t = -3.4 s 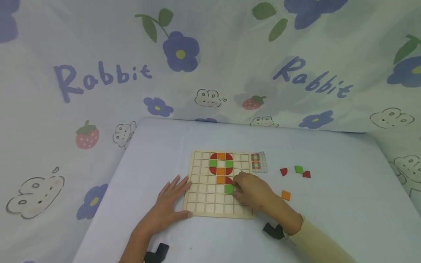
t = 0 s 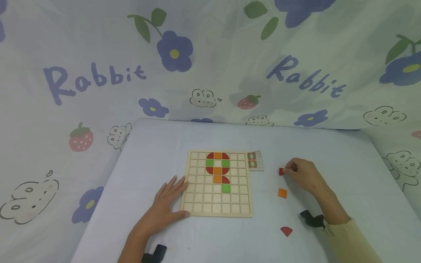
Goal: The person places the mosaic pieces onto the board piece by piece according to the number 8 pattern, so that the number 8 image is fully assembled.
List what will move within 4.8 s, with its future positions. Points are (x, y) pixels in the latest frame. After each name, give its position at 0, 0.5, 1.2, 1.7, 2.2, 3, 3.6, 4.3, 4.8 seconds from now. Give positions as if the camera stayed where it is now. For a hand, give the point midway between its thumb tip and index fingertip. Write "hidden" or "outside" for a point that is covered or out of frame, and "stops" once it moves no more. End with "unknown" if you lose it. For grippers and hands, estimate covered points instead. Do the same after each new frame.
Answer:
red quarter-circle tile: (282, 171) (261, 179) (228, 197) stops
right hand: (280, 171) (259, 181) (225, 197) (221, 198) (220, 199) (223, 199) (254, 191) (286, 171) (292, 168)

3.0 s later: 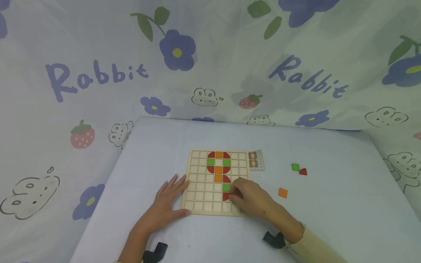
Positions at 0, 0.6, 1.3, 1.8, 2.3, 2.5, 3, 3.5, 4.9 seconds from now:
green square tile: (295, 167) (295, 167) (295, 167) (295, 167) (297, 167) (297, 167) (296, 168) (296, 168) (293, 177)
right hand: (224, 198) (255, 191) (287, 171) (293, 168) (293, 170) (294, 171) (292, 171) (292, 171) (277, 197)

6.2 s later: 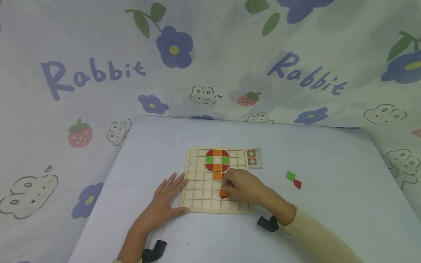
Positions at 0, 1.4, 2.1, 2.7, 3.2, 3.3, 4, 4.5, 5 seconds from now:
red quarter-circle tile: (298, 184) (298, 184) (298, 182) (297, 181) (299, 183) (299, 183) (298, 188) (294, 189) (276, 183)
right hand: (218, 191) (229, 195) (278, 183) (292, 185) (292, 186) (292, 187) (293, 192) (290, 191) (273, 185)

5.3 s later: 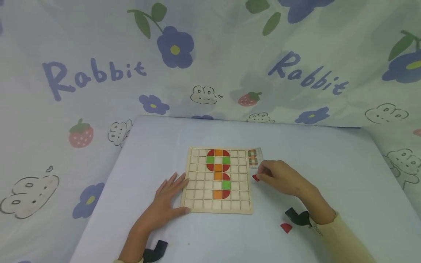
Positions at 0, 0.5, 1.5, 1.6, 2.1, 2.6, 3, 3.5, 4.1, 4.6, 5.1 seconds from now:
red quarter-circle tile: (256, 178) (223, 172) (209, 177) stops
red quarter-circle tile: (286, 227) (286, 227) (286, 227) (286, 227) (286, 227) (286, 227) (286, 227) (286, 229) (284, 218) (289, 195) (290, 192)
right hand: (254, 178) (217, 172) (201, 177) (201, 177) (211, 178) (253, 174) (273, 194) (279, 227) (278, 219) (285, 194) (289, 179)

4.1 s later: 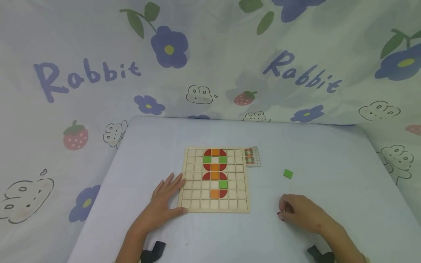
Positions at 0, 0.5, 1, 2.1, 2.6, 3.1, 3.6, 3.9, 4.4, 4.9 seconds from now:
green square tile: (287, 174) (287, 174) (288, 174) (257, 170) (218, 180) (206, 185) stops
red quarter-circle tile: (280, 216) (285, 193) stops
right hand: (275, 217) (281, 192) (286, 177) (256, 171) (213, 178) (201, 184) (200, 186) (201, 190) (208, 193) (233, 191)

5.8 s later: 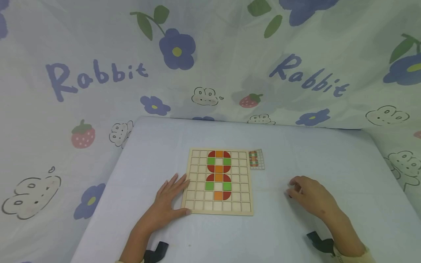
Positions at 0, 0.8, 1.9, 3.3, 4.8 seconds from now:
red quarter-circle tile: hidden (291, 192) (282, 191) (232, 188) (207, 195)
right hand: (283, 191) (288, 197) (280, 194) (228, 189) (198, 195)

